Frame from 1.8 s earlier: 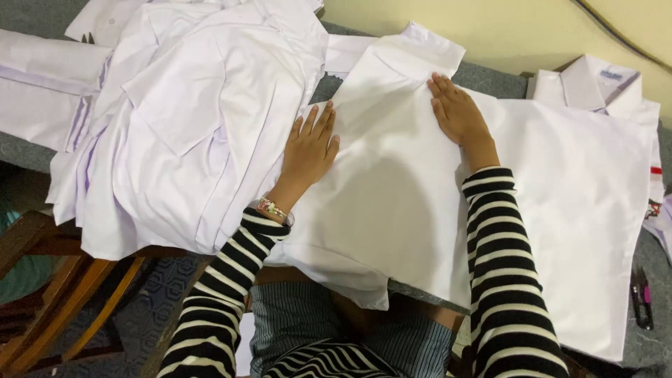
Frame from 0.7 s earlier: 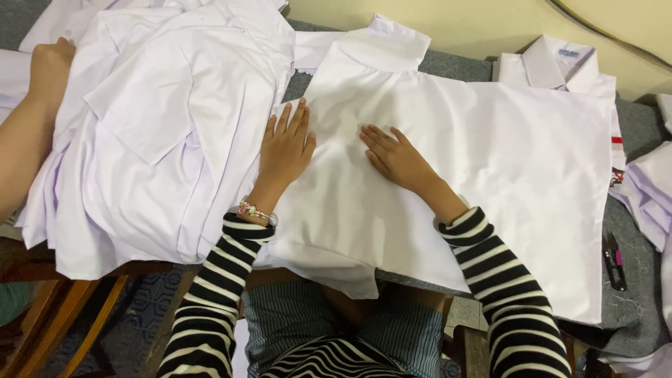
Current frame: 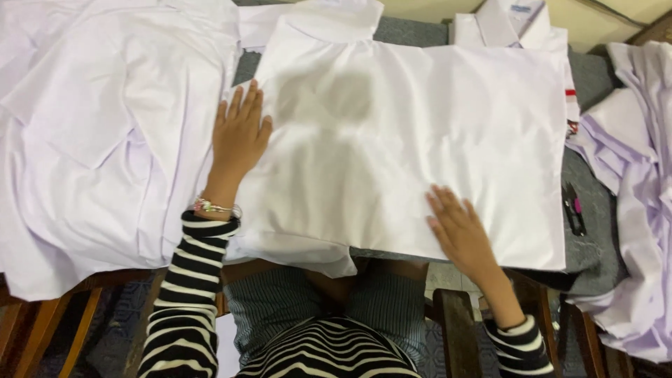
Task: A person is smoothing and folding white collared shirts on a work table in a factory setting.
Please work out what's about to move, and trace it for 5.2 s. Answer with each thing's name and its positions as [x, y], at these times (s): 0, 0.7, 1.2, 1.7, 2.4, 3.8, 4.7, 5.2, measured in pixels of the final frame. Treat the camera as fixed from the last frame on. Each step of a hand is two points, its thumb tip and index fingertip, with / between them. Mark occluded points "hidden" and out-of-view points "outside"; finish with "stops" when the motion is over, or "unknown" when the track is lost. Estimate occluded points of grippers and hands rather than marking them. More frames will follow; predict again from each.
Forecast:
white short-sleeved collared shirt: [404, 149] [400, 146] [399, 149] [400, 149] [407, 131] [403, 122] stops
left hand: [268, 120]/[260, 92] [261, 172]/[276, 168] [247, 237]/[258, 214] [238, 245]/[261, 217] [229, 158]/[232, 176] [254, 148]/[250, 152] [247, 137]/[248, 161] [251, 142]/[247, 148]
right hand: [427, 221]/[424, 194] [547, 255]/[551, 227] [548, 276]/[549, 254] [550, 275]/[553, 255] [586, 229]/[591, 228] [550, 182]/[564, 189] [362, 112]/[366, 106] [365, 123]/[371, 112]

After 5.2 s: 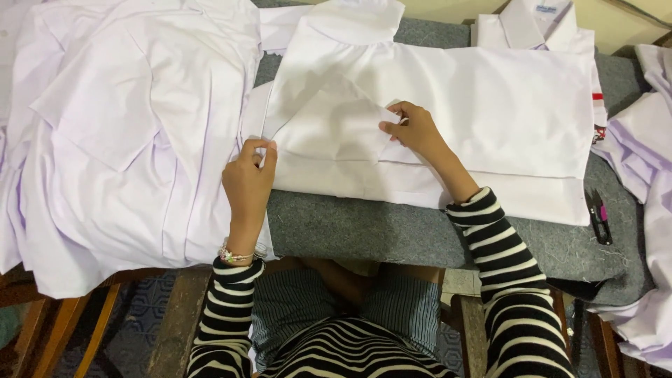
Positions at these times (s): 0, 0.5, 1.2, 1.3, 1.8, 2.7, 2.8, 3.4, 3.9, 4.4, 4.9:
left hand: [271, 146]/[267, 152] [315, 156]/[309, 127] [326, 169]/[304, 136] stops
right hand: [384, 127]/[390, 115] [324, 154]/[306, 131] [322, 127]/[319, 100] [322, 125]/[322, 96] [351, 82]/[355, 79] [386, 69]/[380, 79] [377, 116]/[370, 138] [356, 218]/[350, 184] [419, 203]/[407, 193] [416, 171]/[417, 168] [445, 196]/[447, 192]

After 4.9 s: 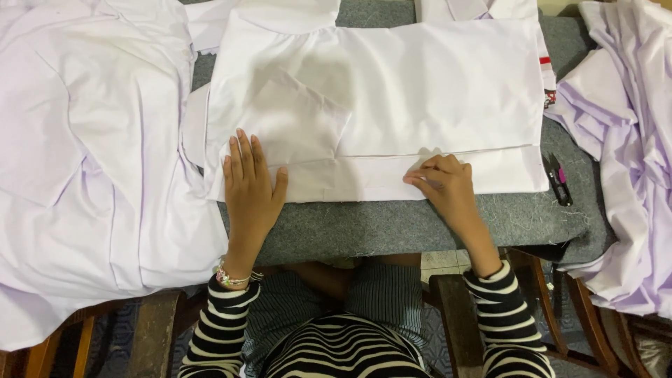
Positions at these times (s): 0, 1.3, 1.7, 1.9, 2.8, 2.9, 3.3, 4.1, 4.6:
left hand: [282, 169]/[254, 137] [282, 170]/[255, 137] [284, 170]/[255, 136] [284, 170]/[255, 136] [286, 170]/[257, 137] [285, 171]/[255, 136] [190, 173]/[210, 152] [204, 196]/[199, 186] [212, 201]/[209, 199]
right hand: [407, 181]/[409, 177] [353, 213]/[348, 182] [414, 185]/[408, 159] [441, 176]/[437, 149] [508, 157]/[498, 137] [526, 146]/[505, 132] [549, 146]/[517, 140] [534, 203]/[520, 181] [535, 203]/[519, 181]

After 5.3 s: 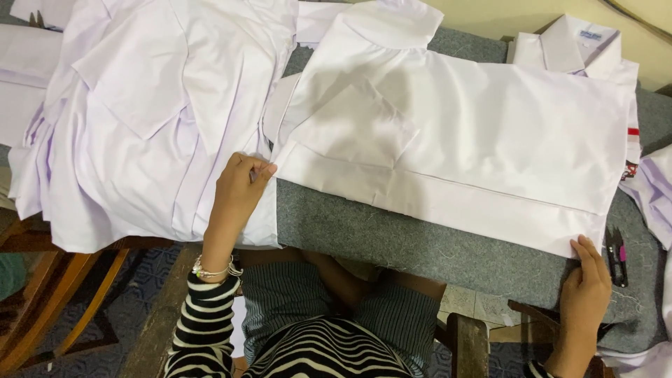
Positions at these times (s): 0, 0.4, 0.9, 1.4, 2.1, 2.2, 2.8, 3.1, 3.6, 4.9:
left hand: [273, 167]/[272, 170] [272, 167]/[269, 171] [269, 164]/[263, 170] [334, 170]/[342, 146] [335, 169]/[334, 137] [336, 169]/[336, 137] [334, 169]/[336, 139] [334, 167]/[337, 139] [291, 137]/[293, 120] [352, 164]/[355, 133]
right hand: [586, 271]/[574, 243] [583, 272]/[574, 243] [585, 269]/[577, 243] [443, 216]/[446, 188] [567, 237]/[578, 219] [565, 237]/[578, 220] [404, 123]/[417, 110] [384, 121]/[396, 112] [391, 175]/[363, 165] [382, 194]/[355, 170]

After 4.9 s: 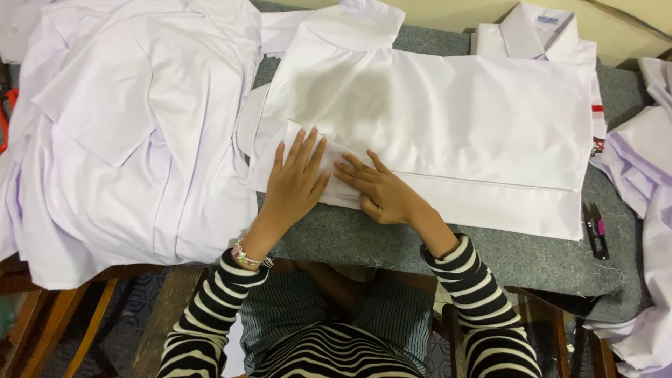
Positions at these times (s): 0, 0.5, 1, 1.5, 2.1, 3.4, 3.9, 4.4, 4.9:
white short-sleeved collared shirt: [423, 136] [423, 138] [422, 136] [420, 137] [419, 138] [418, 173] [421, 171] [406, 174] [413, 169]
left hand: [329, 170]/[328, 139] [327, 174]/[321, 138] [326, 178]/[318, 139] [282, 206]/[297, 192] [265, 199]/[276, 185] [262, 242]/[268, 230] [281, 126]/[276, 144] [297, 62]/[281, 70] [299, 66]/[295, 65]
right hand: [362, 196]/[332, 175] [347, 191]/[336, 166] [383, 215]/[378, 183] [515, 252]/[503, 221] [558, 251]/[548, 227] [559, 282]/[558, 270] [572, 193]/[566, 178] [577, 93]/[577, 102] [593, 93]/[615, 101]

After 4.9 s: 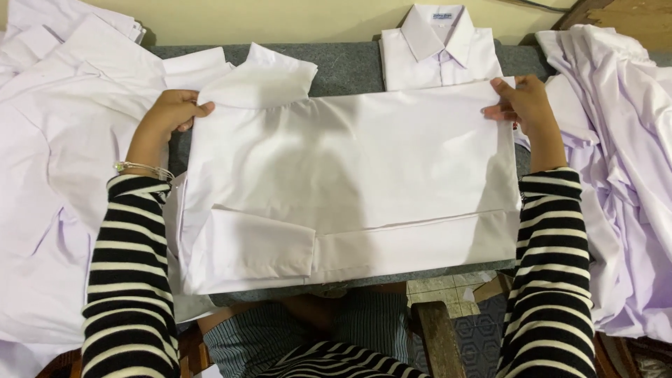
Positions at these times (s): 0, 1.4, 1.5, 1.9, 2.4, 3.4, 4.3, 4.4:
white short-sleeved collared shirt: [352, 183] [351, 201] stops
left hand: [214, 107]/[209, 106] [215, 147]/[217, 140] [212, 164]/[219, 150] [223, 169]/[232, 174] [189, 154]/[203, 173] [203, 148]/[208, 130] [212, 160]/[209, 138] [212, 160]/[209, 139]
right hand: [494, 80]/[518, 81] [489, 158]/[498, 140] [489, 160]/[496, 142] [482, 157]/[494, 141] [497, 147]/[516, 140] [492, 168]/[503, 146] [491, 154]/[501, 138] [492, 155]/[500, 139]

